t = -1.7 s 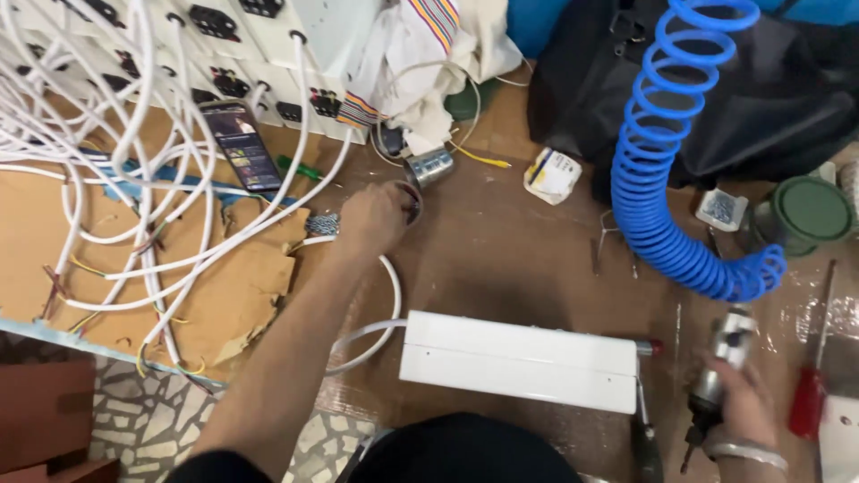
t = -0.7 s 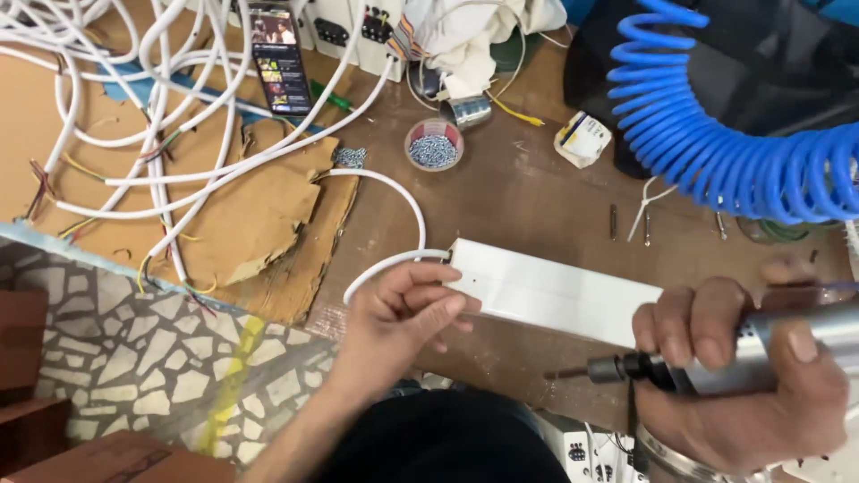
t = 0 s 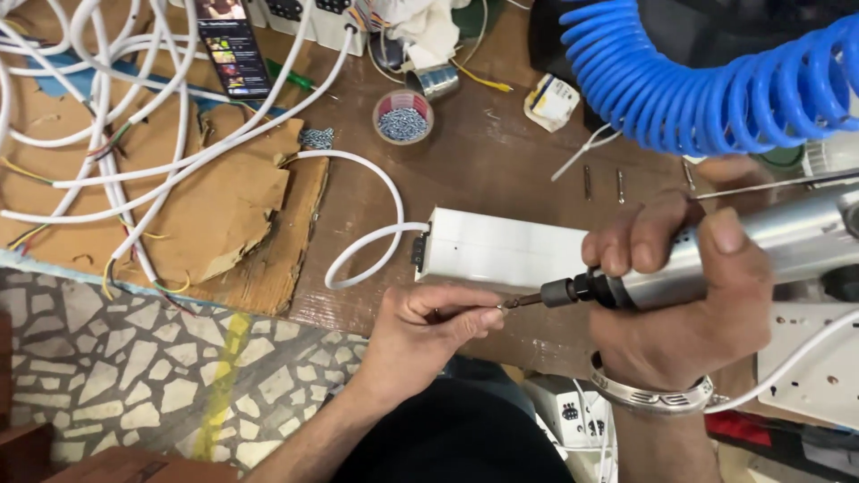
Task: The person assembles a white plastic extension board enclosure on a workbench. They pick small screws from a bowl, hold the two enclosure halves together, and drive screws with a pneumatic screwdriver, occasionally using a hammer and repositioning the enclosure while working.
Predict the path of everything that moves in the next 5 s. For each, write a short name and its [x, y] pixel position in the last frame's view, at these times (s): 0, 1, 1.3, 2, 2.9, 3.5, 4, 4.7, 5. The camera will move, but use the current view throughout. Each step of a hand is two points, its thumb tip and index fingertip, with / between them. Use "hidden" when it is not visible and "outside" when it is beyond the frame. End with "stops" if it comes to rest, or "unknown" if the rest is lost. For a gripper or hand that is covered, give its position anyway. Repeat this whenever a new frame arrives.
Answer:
silver pneumatic screwdriver: [725, 255] [635, 205] [651, 173] [575, 201] [546, 218] [546, 221] [541, 209] [535, 204] [539, 200]
small silver screw: [502, 307] [471, 275] [481, 251] [464, 246] hidden hidden hidden hidden hidden
left hand: [490, 318]/[497, 302] [473, 287]/[460, 245] [473, 266]/[457, 210] [467, 255]/[446, 202] [462, 258]/[440, 216] [463, 253]/[438, 214] [462, 254]/[438, 216] [461, 251]/[437, 218] [465, 257]/[440, 219]
right hand: [724, 234]/[707, 189] [583, 195]/[578, 155] [595, 155]/[592, 125] [514, 201]/[522, 158] [463, 221]/[474, 182] [467, 229]/[477, 200] [461, 216]/[477, 182] stops

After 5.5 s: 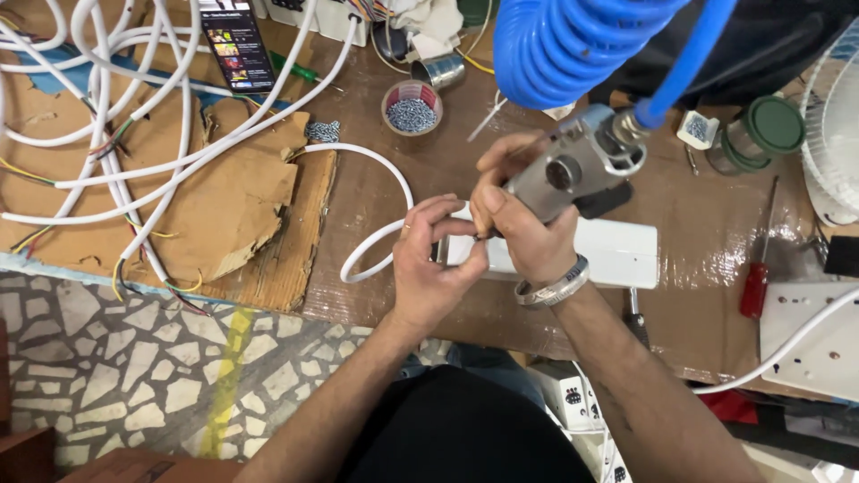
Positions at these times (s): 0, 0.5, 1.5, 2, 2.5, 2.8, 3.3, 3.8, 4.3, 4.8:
white enclosure with cord: [553, 250] [560, 254] [562, 273] stops
silver pneumatic screwdriver: [561, 174] [544, 164] [776, 251] outside outside outside outside outside outside outside
small silver screw: hidden hidden hidden hidden hidden hidden [656, 308] [680, 328] [682, 327] [674, 322]
left hand: [480, 244]/[458, 209] [481, 249]/[454, 205] [449, 220]/[443, 193] [422, 125]/[413, 122] [450, 119]/[449, 106] [589, 239]/[596, 211] [646, 306]/[649, 282] [673, 337]/[683, 274] [677, 335]/[684, 263] [666, 331]/[676, 261]
right hand: [487, 191]/[496, 160] [477, 192]/[483, 172] [784, 235]/[745, 211] outside outside outside outside outside outside outside/[852, 286]

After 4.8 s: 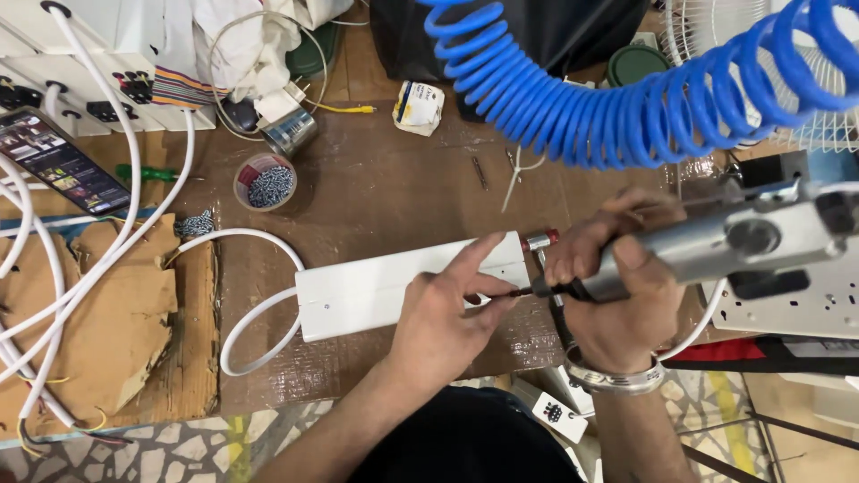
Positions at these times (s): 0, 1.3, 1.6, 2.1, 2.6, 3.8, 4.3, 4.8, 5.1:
silver pneumatic screwdriver: [698, 250] [560, 271] [533, 264] [529, 254] [500, 268] [512, 254] stops
left hand: [507, 305]/[495, 234] [491, 292]/[476, 217] [488, 288]/[484, 218] [487, 289]/[475, 213] [491, 284]/[471, 209] [495, 301]/[471, 203] stops
right hand: [629, 249]/[620, 214] [522, 278]/[548, 236] [504, 281]/[531, 237] [504, 270]/[529, 232] [485, 266]/[505, 225] [489, 254]/[506, 216] stops

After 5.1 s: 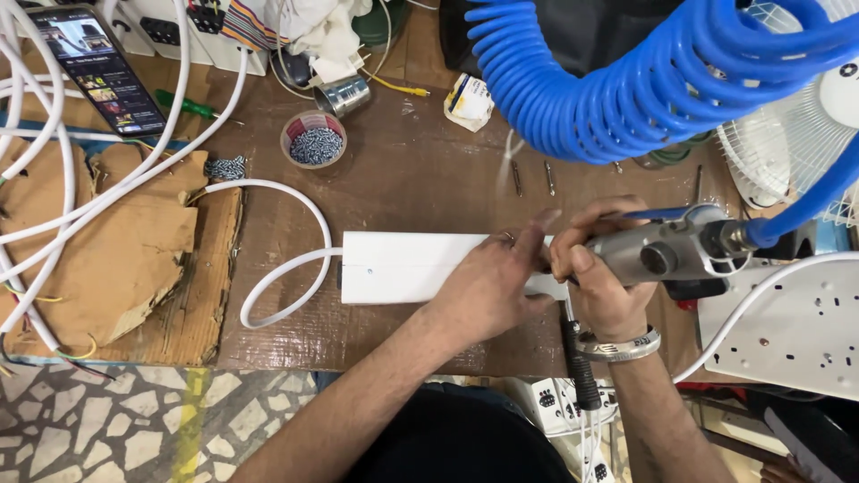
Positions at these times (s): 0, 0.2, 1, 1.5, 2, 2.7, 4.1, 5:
white enclosure with cord: [451, 268] [453, 268] [466, 274] [485, 281] [472, 313] [472, 315] [478, 281] [461, 269]
silver pneumatic screwdriver: [647, 251] [653, 247] [640, 251] [711, 237] [617, 278] [609, 290] stops
red-tipped hammer: [574, 333] [574, 333] [574, 333] [574, 333] [574, 333] [574, 333] [573, 328] [278, 314]
left hand: [548, 308]/[547, 206] [551, 307]/[550, 207] [557, 311]/[558, 216] [516, 318]/[515, 223] [393, 360]/[407, 276] [400, 314]/[361, 282] [344, 264]/[347, 244] [271, 352]/[299, 339]
right hand: [573, 252]/[592, 220] [578, 251]/[595, 225] [577, 256]/[583, 237] [664, 247]/[668, 210] [607, 290]/[643, 276] [550, 316]/[521, 299] [566, 343]/[588, 324] [355, 300]/[380, 211]

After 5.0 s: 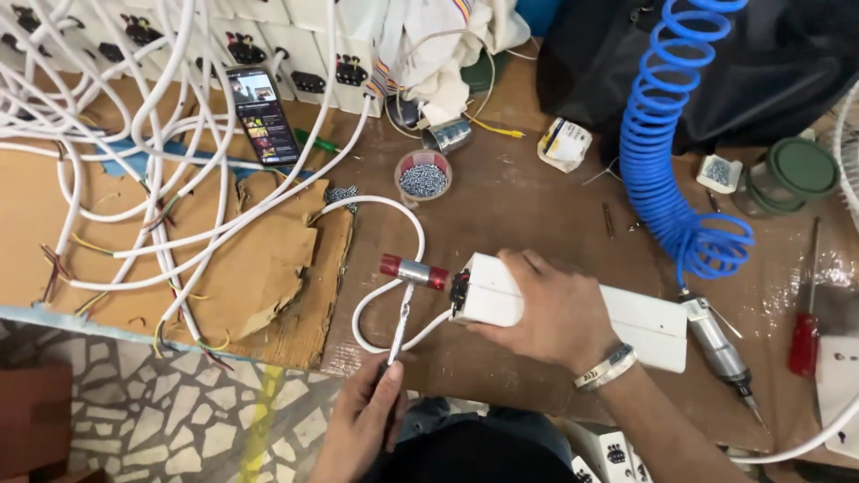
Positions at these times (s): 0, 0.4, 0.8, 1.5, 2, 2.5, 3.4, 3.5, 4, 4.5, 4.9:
white enclosure with cord: [572, 311] [570, 308] [572, 307] [576, 308] [610, 301] [599, 319] [587, 315] [599, 315] [582, 306] [580, 311] [575, 308]
red-tipped hammer: [400, 335] [420, 324] [424, 329] [427, 330] [582, 294] [819, 337] [767, 304] [759, 288] [575, 221] [528, 182] [498, 183]
left hand: [395, 370]/[414, 361] [426, 360]/[430, 352] [428, 366]/[430, 359] [430, 365]/[435, 359] [531, 375]/[529, 315] [648, 383]/[635, 295] [641, 374]/[620, 298] [643, 372]/[630, 292] [604, 354]/[572, 278] [601, 358]/[572, 285] [601, 357]/[573, 278]
right hand: [476, 330]/[502, 250] [470, 321]/[503, 249] [475, 324]/[507, 250] [476, 322]/[508, 251] [548, 359]/[533, 295] [767, 336]/[793, 360] [755, 329]/[747, 323] [727, 315]/[750, 330] [564, 245]/[573, 239] [528, 200]/[535, 188] [523, 197]/[534, 187]

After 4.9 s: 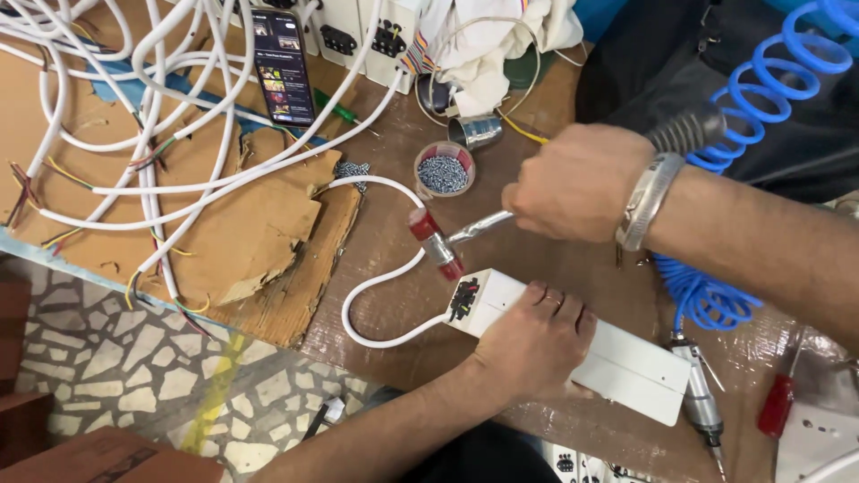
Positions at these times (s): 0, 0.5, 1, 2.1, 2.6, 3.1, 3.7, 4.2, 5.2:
white enclosure with cord: [569, 346] [578, 349] [572, 353] [588, 350] [588, 350] [588, 350] [588, 350] [592, 337] [592, 335]
silver pneumatic screwdriver: [698, 394] [698, 394] [698, 394] [810, 457] [854, 477] outside [799, 382] [668, 276] [658, 273]
red-tipped hammer: [523, 212] [550, 209] [835, 410] [840, 377] stops
small silver screw: hidden hidden hidden hidden hidden [559, 389] [546, 372] [522, 294] [521, 294]
left hand: [585, 402]/[572, 313] [594, 404]/[579, 315] [586, 398]/[585, 313] [442, 185]/[434, 181] [465, 181]/[463, 170] [537, 397]/[546, 381] [541, 382]/[540, 364] [524, 301]/[502, 247] [523, 301]/[498, 256]
right hand: [540, 221]/[554, 212] [560, 221]/[577, 212] [759, 399]/[794, 379] [772, 461]/[766, 422] outside/[797, 426] outside/[838, 386] [729, 360]/[708, 319] [582, 265]/[598, 224] [567, 268]/[582, 228]

